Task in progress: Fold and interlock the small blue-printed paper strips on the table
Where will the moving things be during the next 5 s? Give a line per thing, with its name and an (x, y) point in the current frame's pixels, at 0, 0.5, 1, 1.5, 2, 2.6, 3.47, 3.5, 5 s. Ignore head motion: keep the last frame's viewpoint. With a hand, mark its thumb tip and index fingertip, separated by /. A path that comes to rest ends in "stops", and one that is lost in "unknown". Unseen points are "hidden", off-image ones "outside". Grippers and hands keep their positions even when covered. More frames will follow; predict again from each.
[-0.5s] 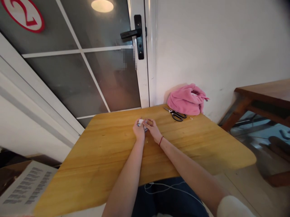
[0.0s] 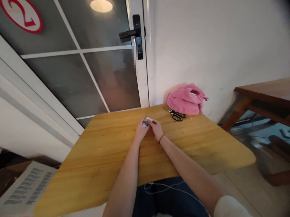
bunch of blue-printed paper labels: (147, 122) (147, 129) (135, 128) (137, 122) (143, 122) (130, 145) (152, 143) stops
left hand: (149, 125)/(146, 117) (137, 124)/(138, 117) (131, 129)/(128, 123) (128, 131)/(126, 124) (124, 128)/(122, 123) (111, 130)/(111, 122) (137, 161)/(137, 145) (138, 164)/(140, 146) (131, 175)/(136, 155)
right hand: (148, 119)/(147, 122) (153, 120)/(155, 115) (135, 126)/(134, 122) (138, 121)/(138, 116) (153, 118)/(154, 114) (134, 150)/(129, 140) (166, 141)/(166, 129) (165, 143)/(164, 131) (176, 161)/(165, 147)

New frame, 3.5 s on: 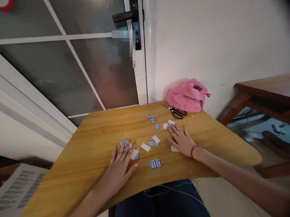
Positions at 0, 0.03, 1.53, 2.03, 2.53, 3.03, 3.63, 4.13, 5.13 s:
left hand: (136, 164)/(136, 145) (138, 166)/(139, 147) (130, 179)/(135, 157) (134, 161)/(137, 145) (134, 156)/(137, 141) (139, 153)/(138, 148) (134, 143)/(133, 145) (134, 146)/(133, 147) (136, 149)/(135, 151)
right hand: (167, 140)/(166, 127) (166, 143)/(164, 129) (178, 162)/(166, 148) (164, 152)/(157, 135) (157, 144)/(151, 132) (154, 133)/(156, 131) (156, 133)/(157, 132) (153, 138)/(151, 138) (150, 145)/(152, 142)

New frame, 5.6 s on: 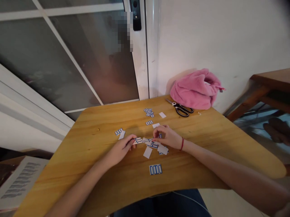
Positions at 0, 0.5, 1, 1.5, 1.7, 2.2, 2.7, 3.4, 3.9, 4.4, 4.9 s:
narrow blue-printed paper strips: (137, 141) (144, 142) (141, 136) (141, 136) (140, 136) (142, 137) (144, 138) stops
left hand: (136, 140)/(138, 143) (146, 141)/(149, 141) (140, 135)/(142, 135) (141, 135)/(142, 135) (140, 135)/(141, 135) (141, 137)/(143, 136) (144, 139)/(146, 136) (145, 141)/(145, 139) (143, 139)/(141, 138) (143, 140)/(140, 138) (141, 139)/(139, 138)
right hand: (152, 140)/(155, 138) (149, 141)/(152, 140) (148, 112)/(151, 110) (149, 114)/(152, 110) (152, 114)/(157, 109) (157, 125)/(159, 128) (154, 132)/(156, 138) (150, 139)/(151, 138) (151, 140)/(151, 139) stops

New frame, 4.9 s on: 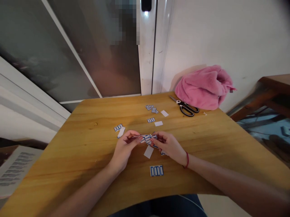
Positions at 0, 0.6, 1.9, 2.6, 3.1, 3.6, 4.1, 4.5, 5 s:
narrow blue-printed paper strips: (146, 139) (145, 138) (146, 140) (139, 135) (139, 135) (140, 136) stops
left hand: (142, 138)/(140, 136) (140, 136)/(138, 136) (146, 142)/(147, 142) (139, 137)/(139, 137) (139, 137)/(139, 138) (139, 137)/(140, 139) (139, 137)/(140, 138) (139, 137)/(140, 137) (141, 138)/(141, 139)
right hand: (151, 139)/(151, 140) (150, 141)/(150, 141) (151, 140)/(156, 143) (158, 145)/(159, 138) (162, 135)/(160, 130) (166, 147)/(159, 136) (156, 148)/(154, 136) (157, 145)/(156, 140) (156, 147)/(156, 143)

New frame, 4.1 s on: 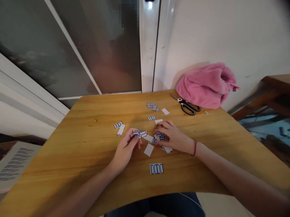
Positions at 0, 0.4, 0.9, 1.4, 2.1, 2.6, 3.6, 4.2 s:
narrow blue-printed paper strips: (140, 133) (140, 134) (141, 135) (125, 126) hidden hidden (129, 133) (129, 133)
small stack of blue-printed strips: hidden hidden hidden hidden (153, 135) (153, 135) (148, 140) (149, 140)
left hand: (140, 135)/(140, 136) (140, 134)/(140, 135) (141, 136)/(142, 137) (127, 126)/(126, 130) (127, 129)/(122, 128) (126, 131)/(123, 128) (142, 145)/(148, 143) (144, 142)/(144, 141)
right hand: (157, 146)/(154, 134) (157, 144)/(156, 138) (156, 145)/(156, 141) (155, 139)/(157, 138) (155, 134)/(153, 136) (154, 135)/(152, 136) (151, 136)/(148, 142) (151, 140)/(146, 140)

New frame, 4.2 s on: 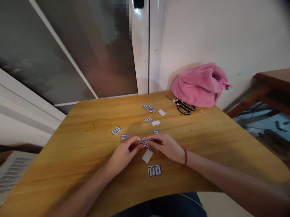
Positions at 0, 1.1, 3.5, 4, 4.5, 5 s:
bunch of blue-printed paper labels: (154, 146) (154, 146) (154, 146) (154, 146) (154, 146) (150, 140)
small stack of blue-printed strips: (146, 142) (145, 145) hidden (216, 118) stops
left hand: (141, 144)/(141, 144) (143, 147)/(144, 148) (137, 142)/(139, 135) (126, 137)/(126, 132) (127, 137)/(127, 136) (142, 152)/(144, 137)

